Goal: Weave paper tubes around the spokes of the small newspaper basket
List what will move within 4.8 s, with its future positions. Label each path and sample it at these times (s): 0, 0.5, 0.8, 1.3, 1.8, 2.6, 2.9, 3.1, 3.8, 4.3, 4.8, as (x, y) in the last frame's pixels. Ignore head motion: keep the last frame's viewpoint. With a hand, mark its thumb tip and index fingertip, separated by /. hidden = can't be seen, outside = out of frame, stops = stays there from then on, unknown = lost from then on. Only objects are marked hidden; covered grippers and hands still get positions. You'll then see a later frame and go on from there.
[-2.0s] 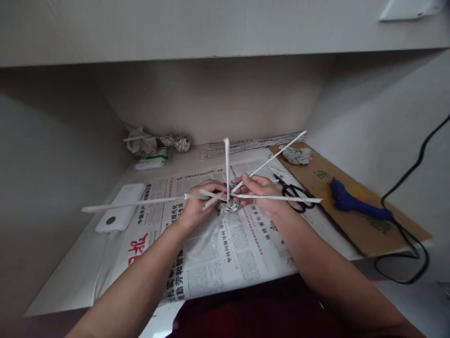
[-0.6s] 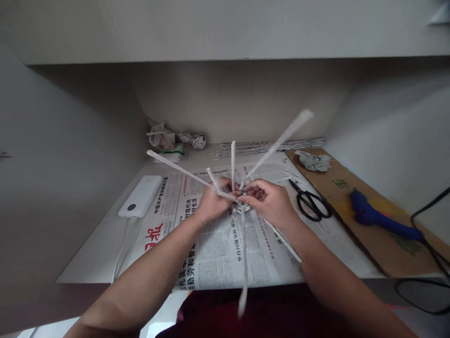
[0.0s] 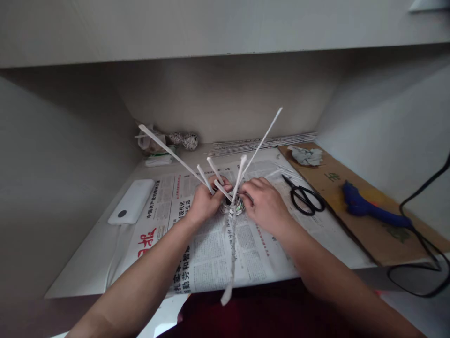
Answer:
small woven newspaper basket with paper tube spokes: (234, 206) (233, 206) (231, 206) (232, 206) (233, 208) (235, 208) (233, 208) (232, 209) (232, 214) stops
left hand: (230, 186)/(229, 186) (230, 191)/(230, 188) (230, 188)/(229, 188) (230, 189)/(230, 186) (235, 196)/(235, 193) (234, 198)/(236, 195) (232, 191)/(233, 193) (229, 187)/(230, 194) (227, 203)/(232, 191) (233, 204)/(233, 198) (234, 201)/(230, 199)

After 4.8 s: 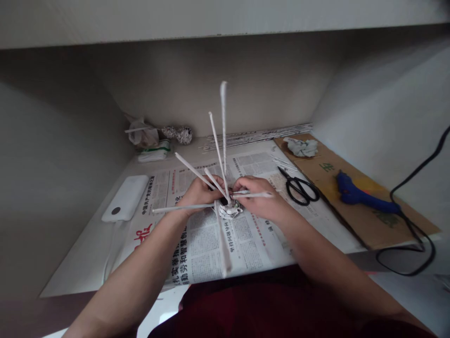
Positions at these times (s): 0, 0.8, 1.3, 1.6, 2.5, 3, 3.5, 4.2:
left hand: (230, 194)/(226, 192) (226, 187)/(227, 186) (230, 185)/(231, 185) (232, 185)/(231, 184) (234, 196)/(232, 189) (234, 193)/(234, 190) unknown
right hand: (236, 195)/(234, 194) (237, 189)/(231, 186) (237, 180)/(238, 182) (238, 181)/(241, 181) (236, 185)/(233, 184) (238, 189)/(233, 188) (238, 192)/(239, 194) (237, 192)/(232, 189)

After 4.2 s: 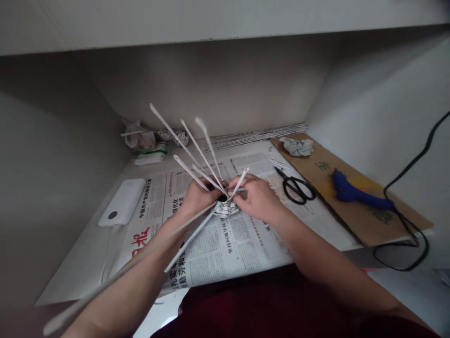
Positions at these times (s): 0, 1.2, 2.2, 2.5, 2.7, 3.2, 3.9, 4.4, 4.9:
small woven newspaper basket with paper tube spokes: (226, 205) (225, 202) (229, 201) (228, 202) (228, 203) (231, 203) (234, 203) (235, 204) (236, 205)
left hand: (226, 190)/(226, 186) (227, 188)/(226, 183) (229, 188)/(226, 186) (229, 189)/(224, 184) (229, 189)/(225, 187) (230, 188)/(227, 188) (232, 187)/(232, 186) (236, 191)/(236, 189) (236, 192)/(237, 191)
right hand: (234, 192)/(229, 190) (232, 194)/(230, 193) (234, 186)/(235, 184) (234, 181)/(236, 180) (236, 182)/(236, 181) (235, 179)/(242, 179) (237, 177)/(243, 179) (238, 176)/(245, 180) unknown

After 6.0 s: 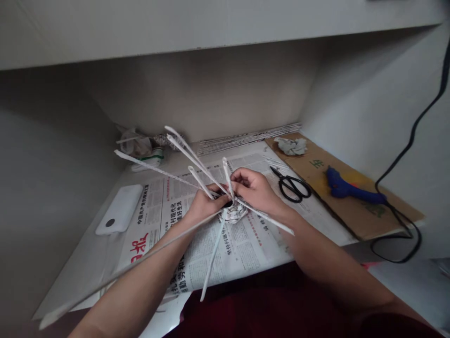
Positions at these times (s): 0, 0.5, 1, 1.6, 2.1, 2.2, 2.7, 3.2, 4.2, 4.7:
small woven newspaper basket with paper tube spokes: (233, 209) (229, 210) (227, 205) (226, 204) (225, 204) (225, 204) (227, 205) (226, 205) (227, 206) (225, 208)
left hand: (233, 197)/(233, 195) (230, 195)/(229, 194) (227, 191)/(227, 187) (221, 200)/(225, 178) (218, 203)/(226, 184) (221, 200)/(227, 184) (225, 199)/(225, 177) (226, 191)/(224, 188) (214, 210)/(223, 181) (226, 194)/(222, 191)
right hand: (230, 186)/(232, 185) (238, 196)/(235, 197) (228, 194)/(230, 193) (235, 188)/(229, 187) (236, 189)/(229, 188) (236, 189)/(229, 188) (236, 188)/(231, 188) (235, 189)/(229, 189) (229, 187)/(229, 191) (228, 189)/(225, 191)

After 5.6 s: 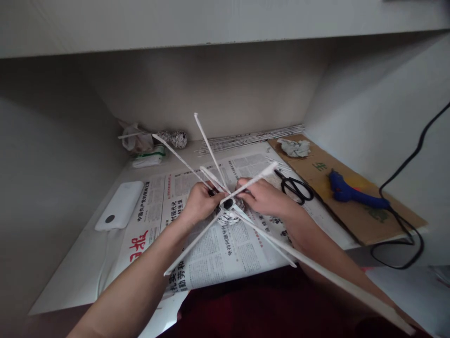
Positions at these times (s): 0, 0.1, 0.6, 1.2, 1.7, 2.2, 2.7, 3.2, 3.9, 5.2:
right hand: (241, 194)/(242, 198) (243, 194)/(243, 198) (240, 190)/(241, 195) (230, 194)/(234, 192) (236, 183)/(233, 184) (236, 181)/(239, 186) (235, 180)/(239, 185) (238, 179)/(239, 183) (235, 181)/(235, 187) (246, 197)/(242, 200)

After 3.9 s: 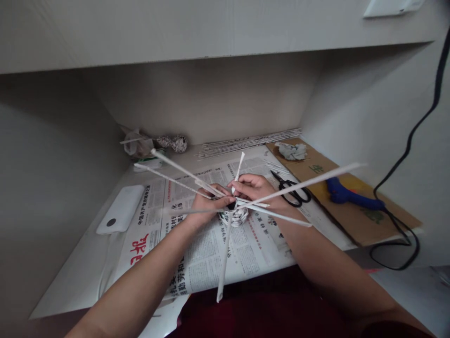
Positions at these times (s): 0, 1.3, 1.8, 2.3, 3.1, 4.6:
small woven newspaper basket with paper tube spokes: (234, 211) (235, 212) (235, 212) (235, 212) (231, 216) (224, 206)
left hand: (237, 198)/(231, 196) (233, 199)/(233, 191) (234, 199)/(234, 189) (235, 201)/(233, 190) (233, 195)/(231, 194) (224, 189)/(218, 188)
right hand: (233, 184)/(233, 189) (245, 199)/(241, 202) (241, 196)/(244, 198) (240, 198)/(241, 200) (238, 200)/(239, 202) unknown

